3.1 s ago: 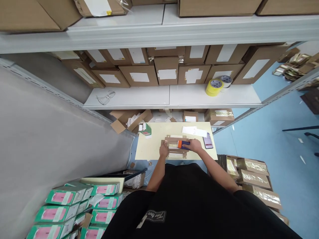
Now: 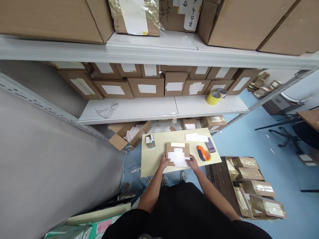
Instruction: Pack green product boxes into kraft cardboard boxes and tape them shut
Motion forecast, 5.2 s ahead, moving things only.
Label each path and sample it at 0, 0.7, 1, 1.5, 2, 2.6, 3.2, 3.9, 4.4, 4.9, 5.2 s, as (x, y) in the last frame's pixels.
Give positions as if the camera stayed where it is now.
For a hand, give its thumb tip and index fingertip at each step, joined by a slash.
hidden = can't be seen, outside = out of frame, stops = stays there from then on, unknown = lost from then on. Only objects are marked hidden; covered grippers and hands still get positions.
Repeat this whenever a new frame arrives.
small kraft cardboard box: (177, 155) (181, 147) (178, 148) (181, 148) (182, 152) (186, 155) (180, 204) outside outside outside outside
left hand: (170, 159)/(167, 152) (171, 147)/(173, 143) (177, 156)/(175, 151) (175, 157)/(175, 156) (178, 164)/(178, 163) (183, 168)/(181, 164) (181, 208)/(176, 206) outside outside outside outside
right hand: (187, 160)/(188, 154) (192, 153)/(191, 147) (182, 152)/(180, 149) (186, 158)/(189, 147) (187, 149)/(187, 141) (189, 148)/(187, 144) (172, 178)/(166, 174) outside outside outside outside

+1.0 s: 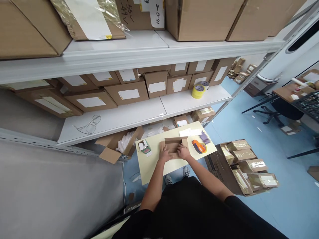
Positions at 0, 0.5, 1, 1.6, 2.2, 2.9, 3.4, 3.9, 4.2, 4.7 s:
small kraft cardboard box: (174, 147) (176, 147) (178, 150) (183, 152) (184, 202) outside outside outside outside outside
left hand: (175, 155)/(172, 151) (173, 156)/(173, 155) (176, 162)/(177, 161) (182, 165)/(180, 162) (187, 204)/(183, 204) outside outside outside outside outside
right hand: (179, 150)/(176, 148) (183, 155)/(184, 144) (183, 146)/(181, 138) (184, 144)/(182, 141) (173, 178)/(166, 175) outside outside outside outside outside

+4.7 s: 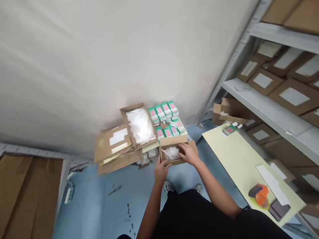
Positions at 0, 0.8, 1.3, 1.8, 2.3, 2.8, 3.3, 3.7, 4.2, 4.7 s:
small kraft cardboard box: (174, 151) (271, 165) (264, 149) (260, 146) (260, 146) (260, 146) (253, 153) (254, 153) (251, 156) (210, 152)
green product box: (231, 129) (231, 129) (231, 129) (227, 125) (227, 125) (246, 138) (244, 158) (242, 156) (236, 159) (204, 154)
bunch of white packing paper: (172, 153) (253, 162) (254, 145) (253, 144) (253, 144) (253, 144) hidden hidden hidden hidden
left hand: (170, 164)/(168, 162) (236, 162)/(238, 161) (237, 146)/(239, 143) (233, 121)/(229, 116) (231, 118)/(229, 113) (249, 125)/(246, 120) (244, 149)/(245, 145) (236, 155)/(237, 153) (231, 159)/(230, 160) (197, 161)/(197, 162)
right hand: (180, 154)/(178, 145) (271, 171)/(277, 165) (256, 142)/(259, 141) (238, 121)/(232, 121) (239, 125)/(237, 126) (264, 143)/(270, 146) (267, 165)/(273, 169) (264, 166)/(270, 165) (264, 168)/(267, 162) (225, 147)/(224, 142)

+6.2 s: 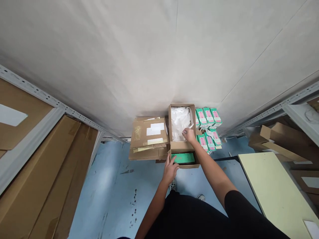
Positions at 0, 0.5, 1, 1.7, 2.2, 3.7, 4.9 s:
small kraft cardboard box: (183, 157) (196, 157) (250, 170) outside (304, 193) (301, 193) outside
green product box: (183, 158) (190, 161) (237, 171) (297, 198) (289, 187) hidden hidden
bunch of white packing paper: (189, 129) (195, 157) (242, 170) (303, 201) (295, 193) hidden hidden
left hand: (177, 167)/(179, 168) (187, 169)/(188, 169) (227, 174)/(227, 175) (277, 190)/(277, 191) (273, 176)/(273, 167) (286, 180)/(294, 181) (284, 202)/(291, 203)
right hand: (184, 134)/(182, 133) (192, 167)/(193, 156) (253, 182)/(256, 173) outside (311, 220)/outside (294, 206)/(298, 215) outside

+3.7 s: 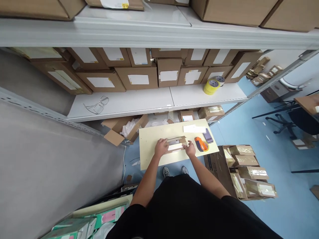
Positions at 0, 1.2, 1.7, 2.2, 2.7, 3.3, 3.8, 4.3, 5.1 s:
small kraft cardboard box: (175, 144) (193, 142) stops
orange and blue tape dispenser: (201, 144) (203, 139) (197, 138) (201, 142) (201, 143) (201, 140) (204, 142) (196, 141) (196, 140)
left hand: (167, 146)/(167, 138) (182, 149)/(182, 143) (184, 148)/(184, 142) (191, 139)/(189, 137) (201, 135)/(199, 137) (198, 133)/(197, 135) (183, 132)/(181, 134) (172, 141)/(172, 144) unknown
right hand: (183, 145)/(187, 141) (202, 144)/(202, 141) (201, 141)/(197, 139) (203, 146)/(199, 144) (203, 146)/(200, 144) (204, 142)/(203, 143) (207, 142)/(208, 143) (199, 142)/(198, 138) (197, 141)/(196, 138)

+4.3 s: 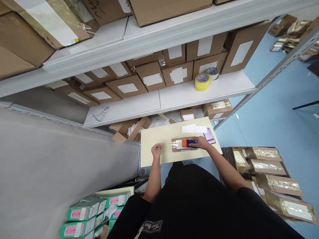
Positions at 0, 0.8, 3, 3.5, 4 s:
small kraft cardboard box: (183, 144) (183, 144) (160, 145) (149, 146) hidden
orange and blue tape dispenser: (188, 143) (188, 142) (179, 145) (149, 142) (161, 145)
right hand: (189, 145)/(191, 140) (187, 143)/(189, 140) (177, 147)/(185, 147) (147, 143)/(155, 143) (159, 148)/(167, 144)

